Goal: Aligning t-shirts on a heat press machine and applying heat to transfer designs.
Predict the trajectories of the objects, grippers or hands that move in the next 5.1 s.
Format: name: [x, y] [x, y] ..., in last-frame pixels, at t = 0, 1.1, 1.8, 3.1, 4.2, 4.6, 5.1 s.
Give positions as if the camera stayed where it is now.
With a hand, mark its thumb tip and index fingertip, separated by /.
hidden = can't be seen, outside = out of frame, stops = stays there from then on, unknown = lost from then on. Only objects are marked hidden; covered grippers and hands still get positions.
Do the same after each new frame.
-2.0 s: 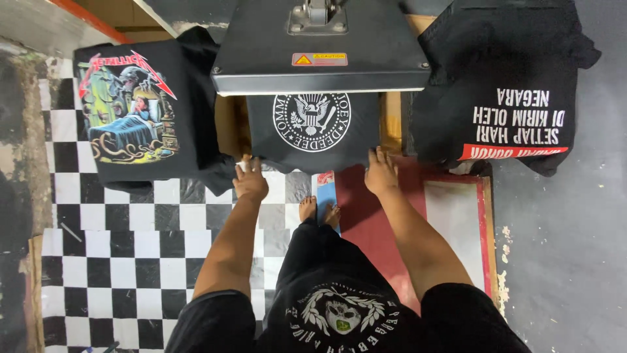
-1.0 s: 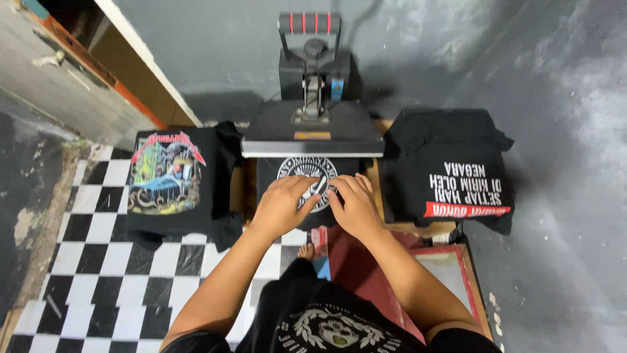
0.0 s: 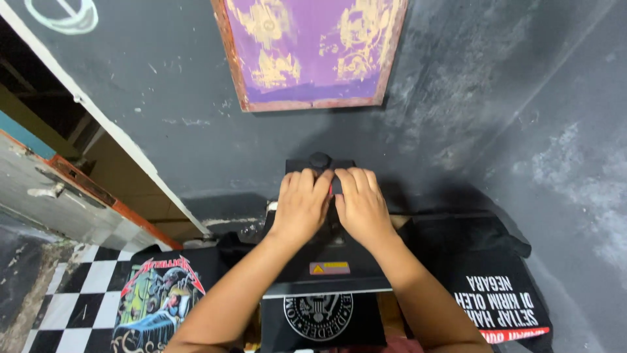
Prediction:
heat press top plate with lever handle: [327, 240] [318, 233] [312, 268] [308, 280] stops
left hand: [330, 196]/[329, 172] [314, 232]/[322, 214] [296, 335]/[296, 338] [293, 344]/[292, 346] [297, 350]/[293, 338] [294, 345]/[292, 341] [294, 342]/[296, 339]
right hand: [338, 193]/[337, 173] [336, 233]/[328, 215] [318, 343]/[316, 338] outside/[308, 350] stops

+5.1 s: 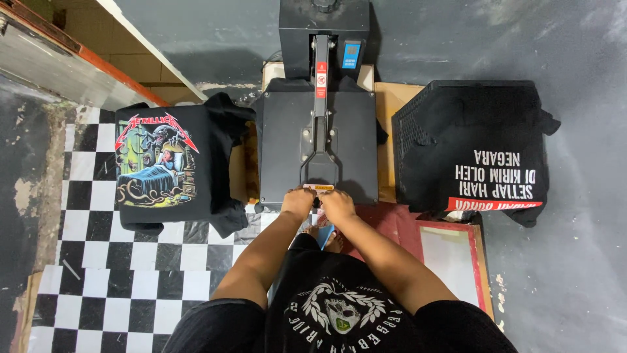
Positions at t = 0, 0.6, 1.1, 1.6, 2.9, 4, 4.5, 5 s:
black Ramones t-shirt: [320, 163] [320, 163] [320, 163] [320, 163] [320, 163] [320, 163] [320, 163] [308, 154]
heat press top plate with lever handle: [319, 145] [318, 146] [317, 144] [318, 144] [328, 122] [317, 73] stops
left hand: [309, 200]/[311, 198] [308, 201]/[308, 198] [306, 197]/[310, 196] [307, 196]/[311, 194] [320, 130]/[325, 107] [274, 26]/outside [273, 160]/[275, 156] [254, 182]/[249, 183]
right hand: [323, 207]/[322, 203] [320, 206]/[319, 201] [320, 204]/[319, 200] [319, 203]/[318, 196] [345, 126]/[339, 106] [377, 18]/outside [343, 160]/[345, 155] [361, 188]/[367, 187]

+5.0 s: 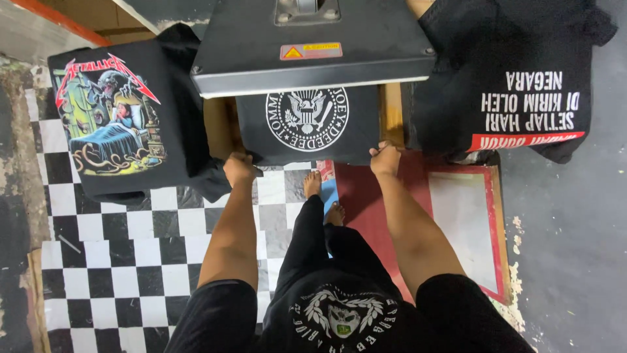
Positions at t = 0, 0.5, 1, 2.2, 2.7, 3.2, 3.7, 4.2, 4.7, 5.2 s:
black Ramones t-shirt: [309, 120] [305, 104] [315, 125] [346, 314] outside outside hidden hidden hidden outside
left hand: [251, 155]/[245, 156] [241, 144]/[239, 146] [245, 130]/[249, 131] [310, 140]/[313, 138] [330, 149]/[341, 135] [302, 160]/[297, 154] [313, 172]/[313, 156] [291, 176]/[279, 159] [286, 166]/[282, 148] [335, 191]/[312, 158]
right hand: [372, 149]/[379, 147] [368, 139]/[370, 136] [385, 133]/[381, 129] [357, 161]/[359, 149] [338, 200]/[372, 117] [379, 145]/[395, 124] [344, 208]/[372, 125] [345, 194]/[345, 172] [338, 164]/[362, 169] [371, 184]/[387, 184]

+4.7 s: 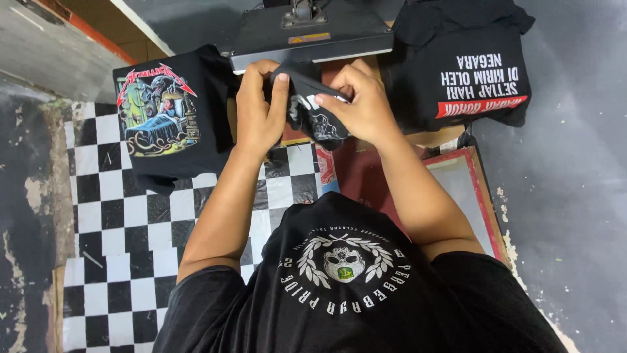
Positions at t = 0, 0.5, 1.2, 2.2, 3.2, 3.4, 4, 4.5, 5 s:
black Ramones t-shirt: [315, 106] [318, 136] [336, 124] [308, 121] [307, 117] [309, 120] [320, 120] [332, 122] [311, 129]
left hand: [281, 76]/[279, 73] [319, 122]/[301, 96] [301, 108]/[289, 97] [254, 80]/[249, 85] [253, 81]/[250, 86] [255, 83]/[255, 89] [260, 90]/[249, 72] [289, 99]/[291, 104] [287, 100]/[293, 105]
right hand: [319, 98]/[334, 97] [341, 104]/[352, 103] [360, 93]/[371, 96] [348, 98]/[349, 58] [353, 92]/[357, 58] [351, 88]/[356, 61] [355, 80]/[354, 43] [349, 85]/[357, 59] [335, 99]/[342, 85]

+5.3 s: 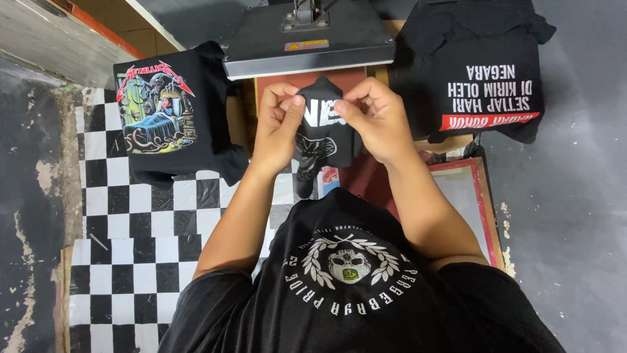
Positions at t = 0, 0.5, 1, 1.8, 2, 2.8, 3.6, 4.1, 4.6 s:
black Ramones t-shirt: [319, 127] [323, 128] [321, 130] [320, 128] [318, 130] [326, 129] [319, 119] [331, 114] [325, 116]
left hand: [298, 98]/[298, 91] [316, 108]/[297, 77] [318, 115]/[298, 84] [316, 116]/[298, 85] [316, 113]/[298, 84] [318, 115]/[302, 80] [280, 76]/[281, 76] [279, 84]/[279, 88] [261, 74]/[259, 56]
right hand: [337, 102]/[342, 98] [333, 101]/[336, 94] [336, 103]/[343, 92] [333, 109]/[332, 106] [334, 108]/[322, 106] [341, 101]/[348, 91] [353, 97]/[354, 80] [392, 60]/[393, 75] [386, 76]/[386, 74]

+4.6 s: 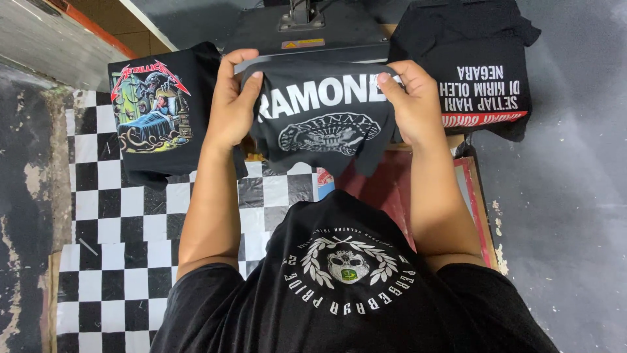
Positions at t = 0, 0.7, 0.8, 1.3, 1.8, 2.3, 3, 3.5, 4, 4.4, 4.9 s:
black Ramones t-shirt: [321, 116] [330, 110] [323, 111] [306, 111] [304, 112] [313, 109] [309, 107] [304, 108] [301, 123] [296, 126] [313, 125]
left hand: [257, 74]/[255, 56] [264, 88]/[258, 60] [257, 74]/[249, 51] [224, 57]/[211, 59] [232, 78]/[239, 83] [252, 84]/[248, 79] [237, 77]/[234, 75] [220, 68]/[226, 78] [214, 88]/[213, 85] [210, 92]/[211, 86] [241, 105]/[239, 83]
right hand: [381, 76]/[381, 74] [401, 62]/[402, 62] [397, 63]/[398, 65] [373, 93]/[376, 69] [372, 88]/[383, 80] [382, 78]/[383, 78] [371, 79]/[372, 76] [366, 87]/[368, 73] [365, 95]/[367, 83] [370, 100]/[369, 92] [383, 106]/[387, 94]

